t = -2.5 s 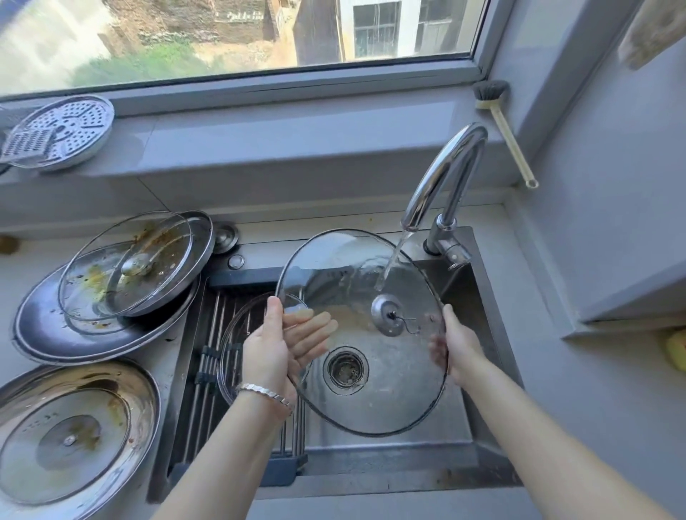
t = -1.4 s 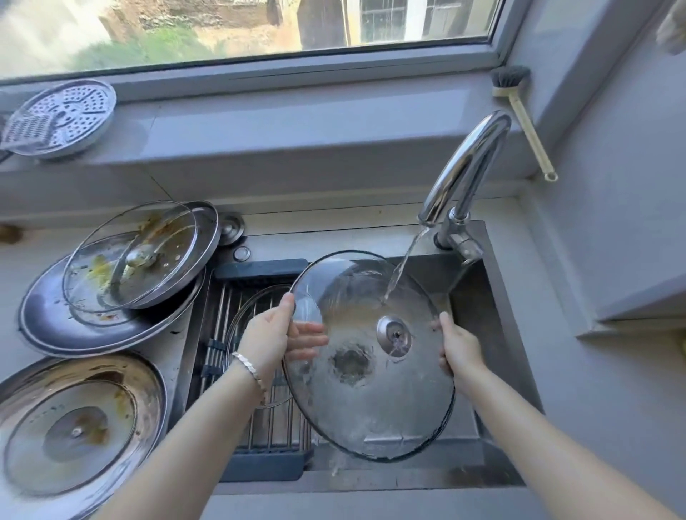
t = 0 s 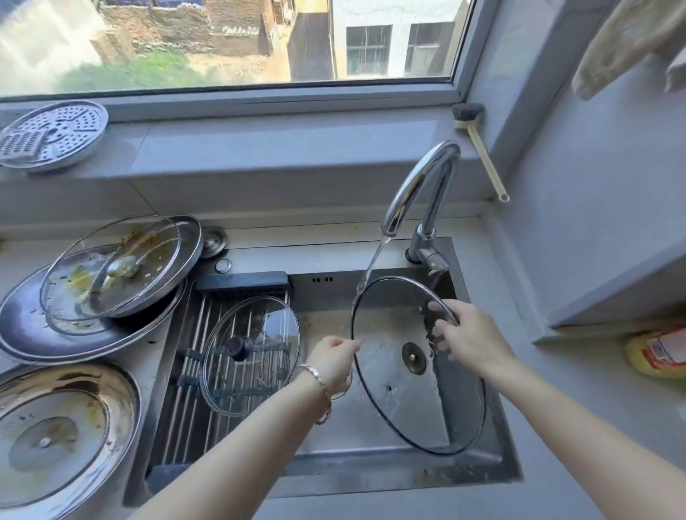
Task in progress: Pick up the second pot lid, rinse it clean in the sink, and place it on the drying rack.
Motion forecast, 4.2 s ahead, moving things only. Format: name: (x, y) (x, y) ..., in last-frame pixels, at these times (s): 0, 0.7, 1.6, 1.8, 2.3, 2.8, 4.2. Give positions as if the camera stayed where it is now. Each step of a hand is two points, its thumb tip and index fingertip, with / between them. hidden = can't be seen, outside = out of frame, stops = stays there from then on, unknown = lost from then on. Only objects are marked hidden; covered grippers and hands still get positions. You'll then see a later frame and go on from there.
large glass pot lid with metal knob: (418, 365) (329, 337) (340, 356) (326, 351) (337, 342) (389, 355) (239, 382)
left hand: (358, 341)/(360, 348) (258, 278)/(286, 285) (280, 316)/(293, 327) (263, 315)/(277, 326) (293, 337)/(290, 338) (320, 335)/(330, 332) (145, 419)/(158, 413)
right hand: (442, 322)/(425, 307) (384, 351)/(379, 343) (438, 293)/(441, 289) (416, 278)/(412, 267) (298, 407)/(302, 348) (403, 325)/(399, 314) (274, 360)/(275, 352)

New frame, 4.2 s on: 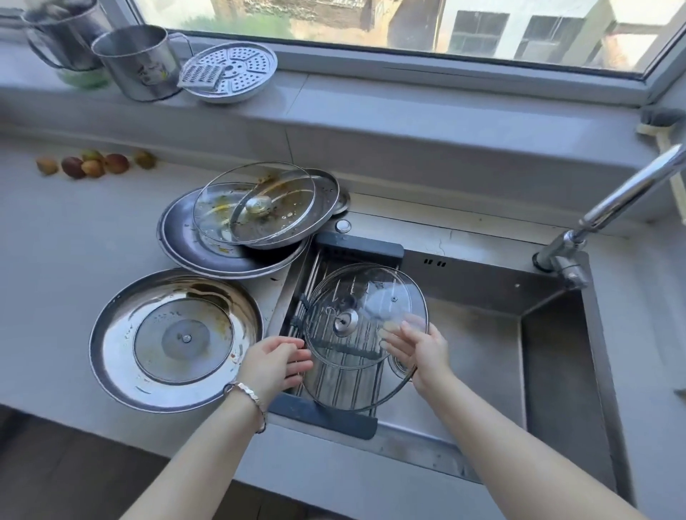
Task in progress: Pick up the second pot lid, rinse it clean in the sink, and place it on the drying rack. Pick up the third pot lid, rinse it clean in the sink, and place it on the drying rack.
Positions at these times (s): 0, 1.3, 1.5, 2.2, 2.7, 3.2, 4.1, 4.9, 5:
large glass pot lid with metal knob: (362, 338) (380, 349) stops
steel pot lid with glass center and black knob: (178, 339) (185, 338) (229, 367) (439, 290) (459, 281) (469, 286) (506, 309) (511, 324) (512, 325)
chrome faucet handle: (573, 279) (573, 279) (573, 279) (573, 279) (577, 272) (586, 275) (602, 274) stops
left hand: (292, 344)/(306, 343) (203, 392)/(195, 392) (235, 418)/(236, 410) (383, 294)/(378, 297) (405, 280)/(419, 286) (412, 281)/(424, 287) (435, 291)/(446, 301) (436, 314)/(442, 329) (435, 316)/(443, 330)
right hand: (400, 327)/(403, 319) (376, 382)/(373, 387) (402, 385)/(397, 390) (576, 304)/(569, 323) (561, 282)/(554, 293) (572, 289)/(562, 298) (477, 329)/(471, 274) (483, 325)/(482, 275) (476, 318)/(479, 271)

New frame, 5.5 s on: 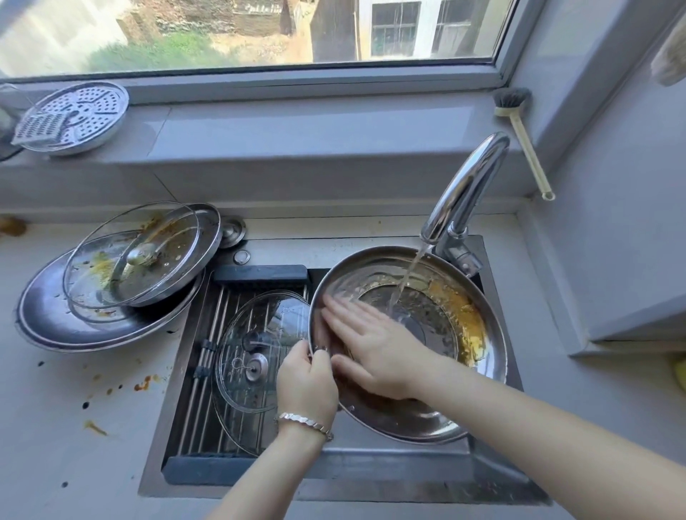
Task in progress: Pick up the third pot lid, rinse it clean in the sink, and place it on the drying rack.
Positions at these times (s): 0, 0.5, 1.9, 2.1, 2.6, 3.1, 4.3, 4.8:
steel pot lid with glass center and black knob: (407, 343) (396, 342) (351, 301) (351, 305) (366, 396) (395, 341) (397, 343) (410, 346)
left hand: (314, 354)/(319, 367) (304, 353)/(307, 369) (275, 331)/(279, 348) (285, 311)/(287, 330) (345, 315)/(354, 306) (317, 339)/(323, 291) (310, 348)/(314, 293) (332, 354)/(328, 298)
right hand: (327, 354)/(324, 301) (351, 310)/(368, 265) (372, 390)/(356, 373) (411, 354)/(404, 358) (383, 398)/(393, 425) (331, 338)/(349, 293) (341, 303)/(341, 262) (338, 305)/(353, 262)

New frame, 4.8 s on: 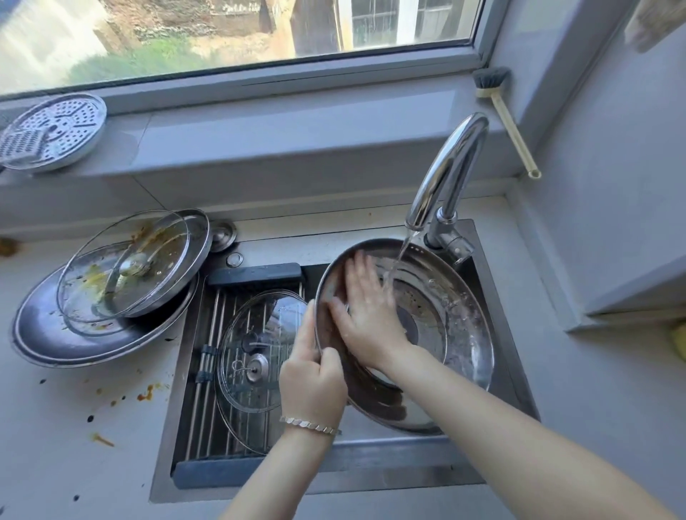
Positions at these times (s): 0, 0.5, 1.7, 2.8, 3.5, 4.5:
steel pot lid with glass center and black knob: (404, 333) (359, 295) (413, 338) (372, 337) (363, 329) (327, 283)
left hand: (327, 348)/(319, 293) (289, 311)/(280, 255) (353, 280)/(376, 319) (320, 296)/(334, 341) (296, 290)/(324, 324) (245, 277)/(275, 289)
right hand: (329, 299)/(342, 256) (415, 375)/(395, 369) (379, 262)/(385, 239) (349, 251)/(345, 255) (341, 241)/(372, 233) (325, 334)/(322, 289)

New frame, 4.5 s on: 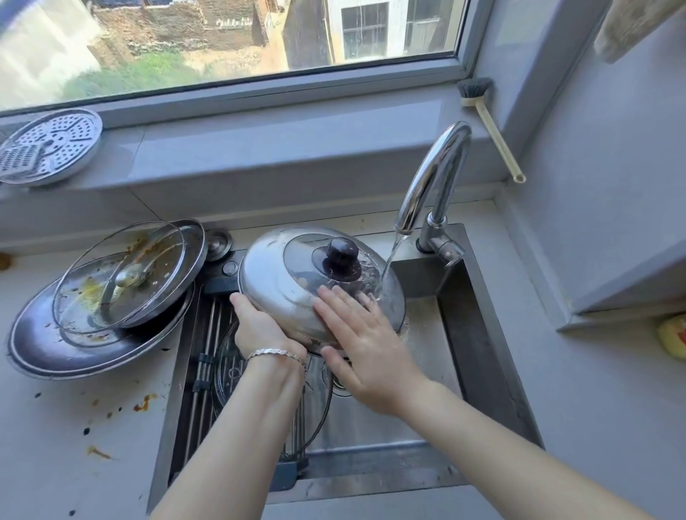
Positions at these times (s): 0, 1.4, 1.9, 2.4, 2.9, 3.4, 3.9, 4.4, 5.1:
steel pot lid with glass center and black knob: (320, 287) (338, 322) (379, 369) (359, 344) (386, 310) (335, 347) (411, 335) (417, 373) (376, 317)
left hand: (240, 283)/(270, 295) (238, 302)/(277, 304) (296, 304)/(333, 328) (273, 301)/(315, 320) (260, 350)/(278, 359) (259, 323)/(281, 332) (425, 348)/(405, 348) (333, 342)/(317, 338) (287, 313)/(315, 318)
right hand: (319, 337)/(316, 294) (388, 279)/(385, 260) (345, 256)/(330, 281) (406, 270)/(393, 289) (424, 251)/(427, 247) (398, 302)/(390, 304) (450, 285)/(434, 322) (497, 391)/(481, 370) (447, 324)/(428, 276)

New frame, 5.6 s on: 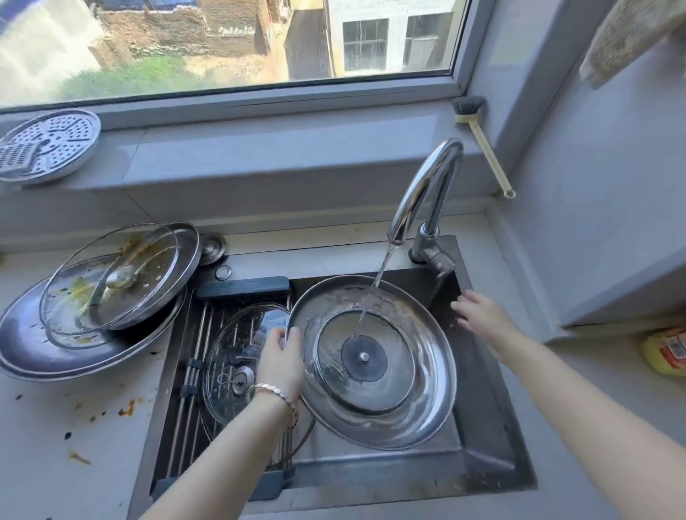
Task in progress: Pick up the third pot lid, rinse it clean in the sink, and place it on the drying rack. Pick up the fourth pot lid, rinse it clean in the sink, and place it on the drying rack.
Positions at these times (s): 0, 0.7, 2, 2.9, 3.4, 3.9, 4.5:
steel pot lid with glass center and black knob: (370, 360) (356, 347) (288, 355) (267, 355) (266, 362) stops
food-stained glass pot lid: (109, 278) (109, 278) (109, 278) (109, 278) (113, 277) (116, 276) (190, 270)
left hand: (293, 325)/(300, 335) (328, 333)/(309, 327) (180, 429)/(191, 422) (153, 388)/(164, 382) unknown
right hand: (450, 305)/(454, 295) (332, 427)/(333, 402) (307, 332)/(309, 336) (271, 328)/(306, 334) (246, 330)/(245, 329) (249, 338)/(246, 339) (269, 273)/(263, 293)

